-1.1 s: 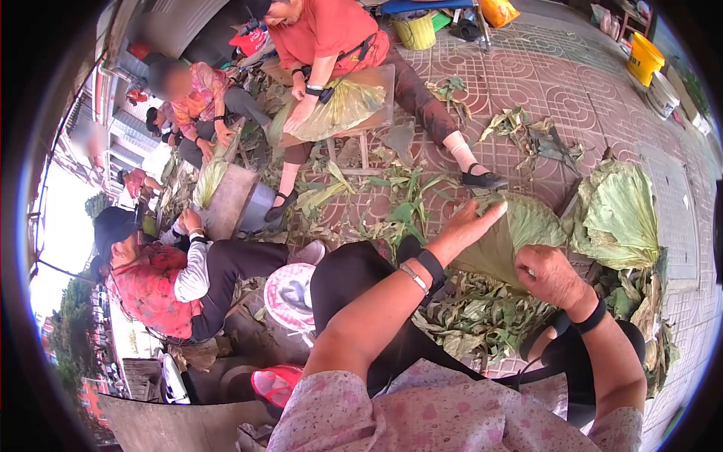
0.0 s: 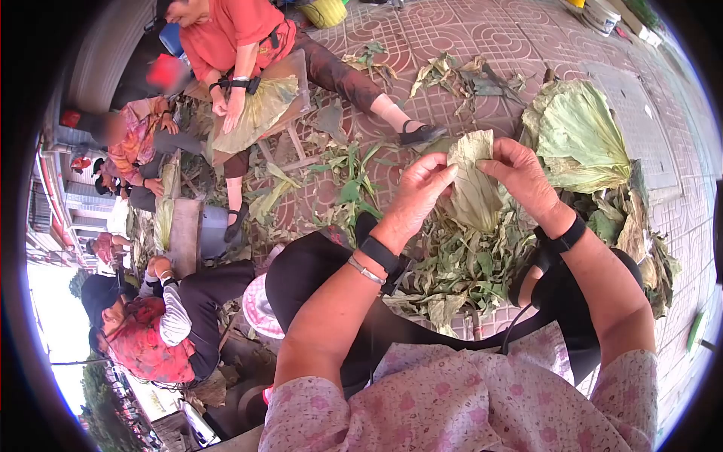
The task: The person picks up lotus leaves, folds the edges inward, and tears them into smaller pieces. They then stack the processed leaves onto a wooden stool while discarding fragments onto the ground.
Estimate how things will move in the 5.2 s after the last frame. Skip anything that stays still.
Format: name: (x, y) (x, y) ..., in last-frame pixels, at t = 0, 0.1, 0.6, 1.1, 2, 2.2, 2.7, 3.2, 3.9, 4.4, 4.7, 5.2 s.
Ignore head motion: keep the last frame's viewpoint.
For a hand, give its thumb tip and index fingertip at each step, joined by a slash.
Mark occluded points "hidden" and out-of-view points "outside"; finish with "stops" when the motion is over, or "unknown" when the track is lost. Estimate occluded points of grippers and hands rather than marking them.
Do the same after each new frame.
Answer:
dried pale green lotus leaf: (476, 183) (480, 183) (485, 176) (494, 155) (506, 143) (507, 145) (496, 161) (467, 219) (465, 216) (466, 222) (464, 220) (463, 217)
left hand: (453, 169)/(460, 163) (457, 171)/(460, 162) (469, 192)/(460, 184) (445, 163)/(449, 165) (455, 170)/(454, 161) (453, 178)/(455, 172) (427, 159)/(430, 168) (470, 167)/(470, 161) (474, 166)/(472, 167) (473, 168)/(465, 172) (471, 163)/(468, 171) (471, 168)/(471, 169)
right hand: (482, 167)/(481, 160) (486, 163)/(483, 159) (499, 154)/(494, 151) (539, 113)/(540, 112) (562, 104)/(553, 103) (564, 101)/(553, 99) (538, 113)/(534, 114) (484, 172)/(483, 168) (474, 182)/(473, 180) stops

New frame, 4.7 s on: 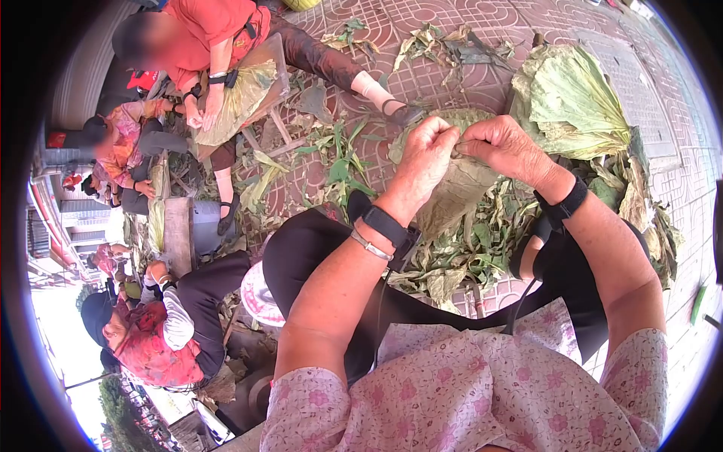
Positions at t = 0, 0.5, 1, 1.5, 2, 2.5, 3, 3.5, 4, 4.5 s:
left hand: (458, 130)/(456, 139) (459, 136)/(459, 136) (454, 129)/(454, 138) (456, 138)/(454, 137) stops
right hand: (465, 149)/(468, 149) (465, 150)/(468, 152) (463, 147)/(463, 146) (465, 143)/(467, 149) (463, 157)/(460, 153) (461, 151)/(465, 149) (459, 158)/(459, 155) stops

